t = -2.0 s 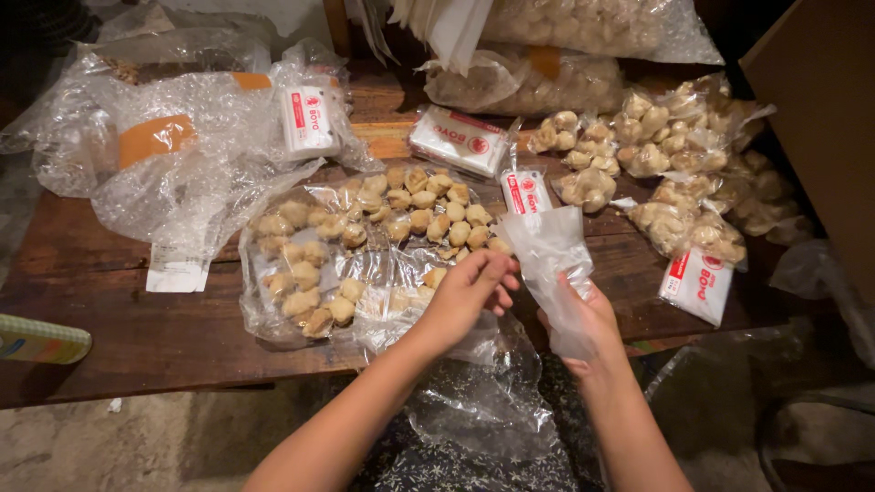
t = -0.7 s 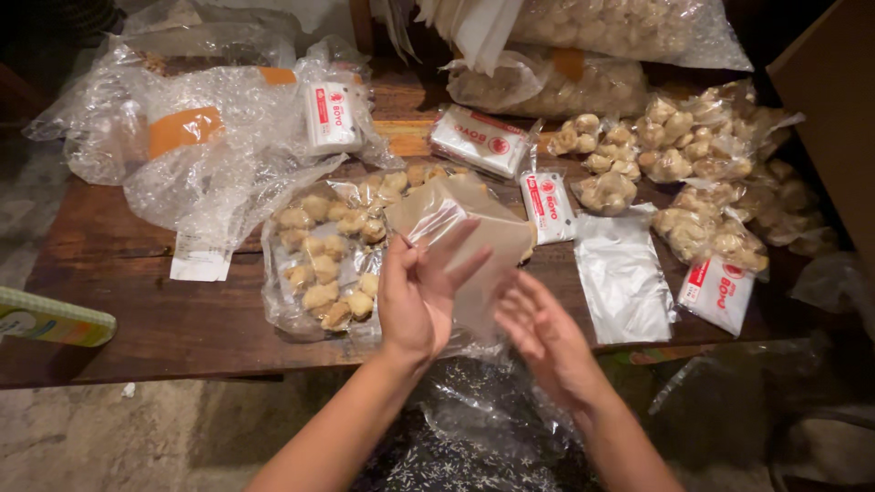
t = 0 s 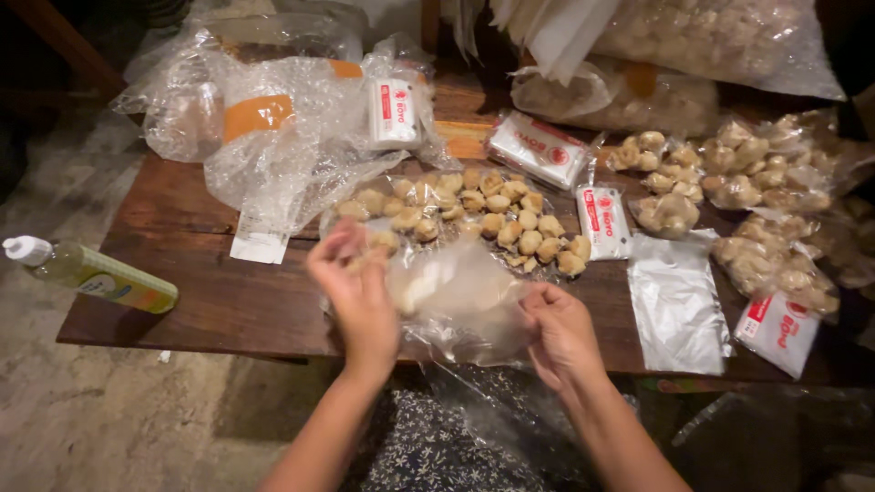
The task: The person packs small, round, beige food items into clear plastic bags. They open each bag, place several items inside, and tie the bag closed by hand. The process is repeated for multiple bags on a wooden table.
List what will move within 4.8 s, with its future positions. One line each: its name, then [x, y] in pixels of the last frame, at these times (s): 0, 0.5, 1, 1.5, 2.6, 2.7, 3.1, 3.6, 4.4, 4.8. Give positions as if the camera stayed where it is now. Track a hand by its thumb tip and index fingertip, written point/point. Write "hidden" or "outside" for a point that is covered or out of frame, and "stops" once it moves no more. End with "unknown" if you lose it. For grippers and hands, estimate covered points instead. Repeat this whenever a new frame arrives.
small clear plastic bag: [458, 294] [492, 333] [514, 324] [507, 316] [519, 355] [522, 363] [526, 358] [505, 336] [505, 335] [508, 325]
left hand: [374, 257]/[347, 231] [511, 318]/[484, 270] [514, 316]/[505, 307] [499, 300]/[500, 263] [543, 349]/[534, 337] [551, 356]/[537, 334] [539, 344]/[526, 338] [525, 328]/[516, 327] [492, 311]/[490, 312] [479, 306]/[478, 307]
right hand: [521, 297]/[522, 295] [510, 300]/[514, 299] [562, 292]/[536, 287] [523, 320]/[515, 318] [548, 308]/[535, 320] [546, 312]/[534, 323] [567, 314]/[548, 348] [541, 314]/[531, 327] [545, 307]/[538, 312] [550, 313]/[554, 316]

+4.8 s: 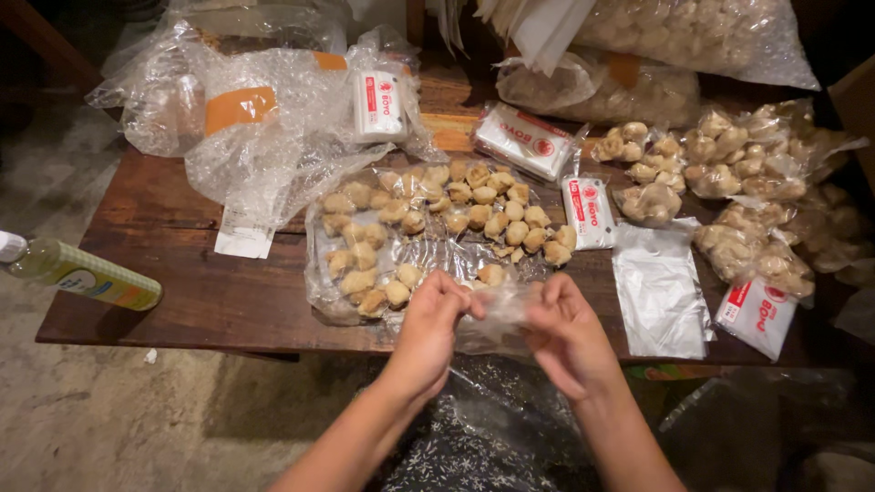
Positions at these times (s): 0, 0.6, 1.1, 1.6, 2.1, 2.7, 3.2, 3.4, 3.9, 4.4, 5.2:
small clear plastic bag: [496, 317] [404, 261] [362, 239] [405, 234] [450, 244] [452, 235] [443, 235] [425, 243] [352, 238] [367, 234] [406, 244]
left hand: [467, 299]/[466, 300] [398, 277]/[398, 251] [339, 251]/[323, 225] [393, 239]/[380, 227] [435, 245]/[432, 230] [437, 243]/[440, 219] [424, 241]/[426, 215] [402, 239]/[401, 230] [327, 236]/[330, 224] [402, 239]/[408, 208] [402, 245]/[412, 215]
right hand: [538, 304]/[542, 307] [480, 289]/[462, 257] [518, 245]/[510, 235] [640, 257]/[630, 257] [639, 262]/[628, 260] [616, 276]/[602, 277] [564, 258]/[553, 258] [537, 242]/[525, 243] [502, 227]/[490, 231] [478, 211]/[473, 203] [544, 220]/[528, 225]

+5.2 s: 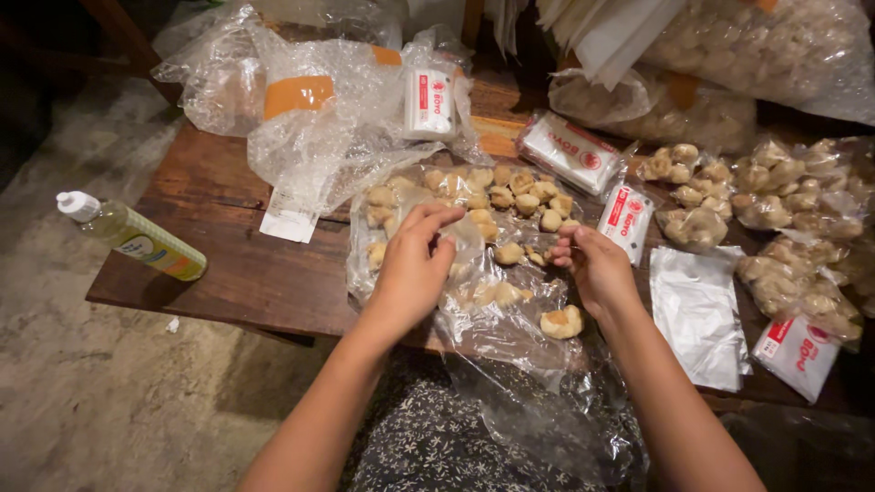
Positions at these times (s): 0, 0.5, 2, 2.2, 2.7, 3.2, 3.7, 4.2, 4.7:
small clear plastic bag: [451, 239] [447, 221] [451, 225] [436, 221] [373, 220] [408, 233] [419, 229] [416, 218] [380, 216]
small clear plastic bag: [503, 317] [503, 317] [503, 317] [503, 317] [503, 317] [503, 317] [503, 317] [493, 297] [610, 250]
left hand: [447, 240]/[459, 211] [436, 227]/[440, 189] [427, 232]/[429, 185] [413, 227]/[414, 177] [354, 232]/[344, 181] [391, 248]/[388, 198] [403, 232]/[397, 183] [401, 224]/[391, 171] [356, 222]/[338, 167]
right hand: [583, 230]/[565, 232] [557, 220]/[539, 223] [594, 239]/[579, 244] [557, 232]/[539, 231] [511, 236]/[493, 238] [578, 225]/[563, 230] [624, 205]/[598, 215] [510, 280]/[508, 274] [660, 196]/[654, 202]

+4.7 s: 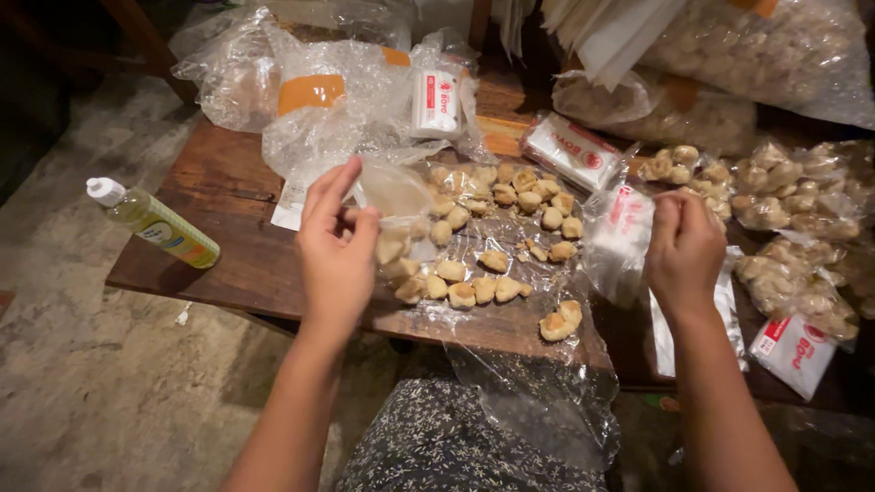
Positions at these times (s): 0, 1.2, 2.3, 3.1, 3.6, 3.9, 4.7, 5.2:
small clear plastic bag: [394, 208] [434, 220] [411, 206] [445, 211] [514, 264] [534, 282] [550, 292] [576, 290]
small clear plastic bag: [615, 246] [628, 233] stops
left hand: [371, 213]/[356, 160] [427, 225]/[422, 180] [396, 211]/[386, 161] [437, 224]/[432, 171] [507, 261]/[508, 214] [474, 256]/[477, 226] [573, 328]/[563, 255] [556, 320]/[560, 294]
right hand: [665, 195]/[659, 201] [606, 185]/[584, 191] [566, 233]/[553, 239] [542, 267]/[530, 252] [518, 281]/[504, 262] [548, 272]/[529, 241] [554, 282]/[538, 285] [691, 269]/[656, 265]

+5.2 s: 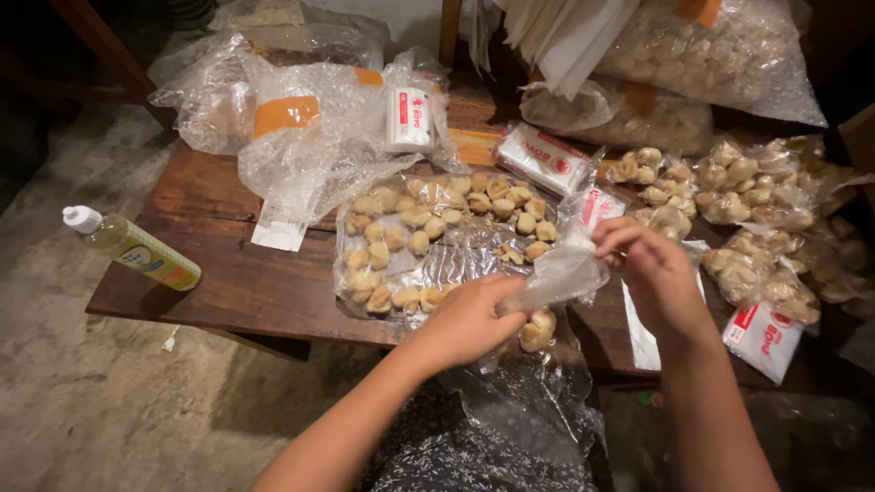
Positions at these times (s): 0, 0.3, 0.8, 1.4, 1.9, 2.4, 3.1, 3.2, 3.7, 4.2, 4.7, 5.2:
small clear plastic bag: [540, 287] [528, 304] [520, 342] [483, 275] [530, 347] [536, 332] [505, 358] [514, 359] [531, 358] [551, 359] [592, 372] [616, 385]
left hand: [524, 317]/[528, 292] [510, 323]/[513, 297] [533, 331]/[536, 328] [494, 277]/[521, 287] [516, 321]/[534, 296] [521, 326]/[532, 293] [508, 323]/[498, 307] [511, 323]/[501, 306] [523, 330]/[524, 303] [543, 325]/[547, 312] [593, 334]/[582, 319] [608, 328]/[597, 313]
right hand: [641, 258]/[611, 257] [546, 298]/[559, 297] [545, 311]/[520, 294] [502, 346]/[489, 331] [549, 295]/[545, 290] [538, 318]/[536, 306] [512, 346]/[519, 334] [519, 340]/[533, 328] [539, 337]/[533, 315] [554, 325]/[557, 318] [592, 336]/[600, 330] [620, 354]/[619, 348]

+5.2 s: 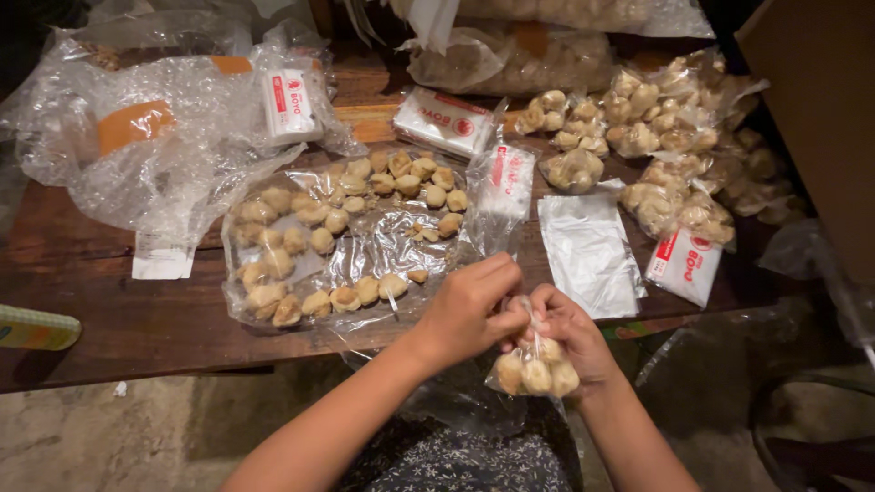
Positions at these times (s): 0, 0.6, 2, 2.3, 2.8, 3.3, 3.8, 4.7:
small clear plastic bag: [533, 364] [618, 193] [586, 178] stops
small clear plastic bag: [496, 198] [498, 196] [373, 314] [395, 338] [409, 329] [281, 290] [273, 275] [418, 257]
clump of beige food pieces: [455, 309] [455, 309] [455, 309] [455, 309] [455, 309] [455, 309] [455, 309] [439, 255]
left hand: [521, 304]/[507, 292] [483, 249]/[509, 217] [324, 321]/[284, 300] [434, 347]/[415, 334] [381, 333]/[373, 339] [269, 303]/[261, 282] [251, 299]/[229, 294] [404, 262]/[415, 227]
right hand: [542, 325]/[542, 318] [660, 191]/[623, 195] [441, 296]/[442, 306] [426, 317]/[427, 321] [448, 312]/[442, 313] [392, 308]/[359, 288] [434, 202]/[430, 205] [461, 275]/[466, 239]

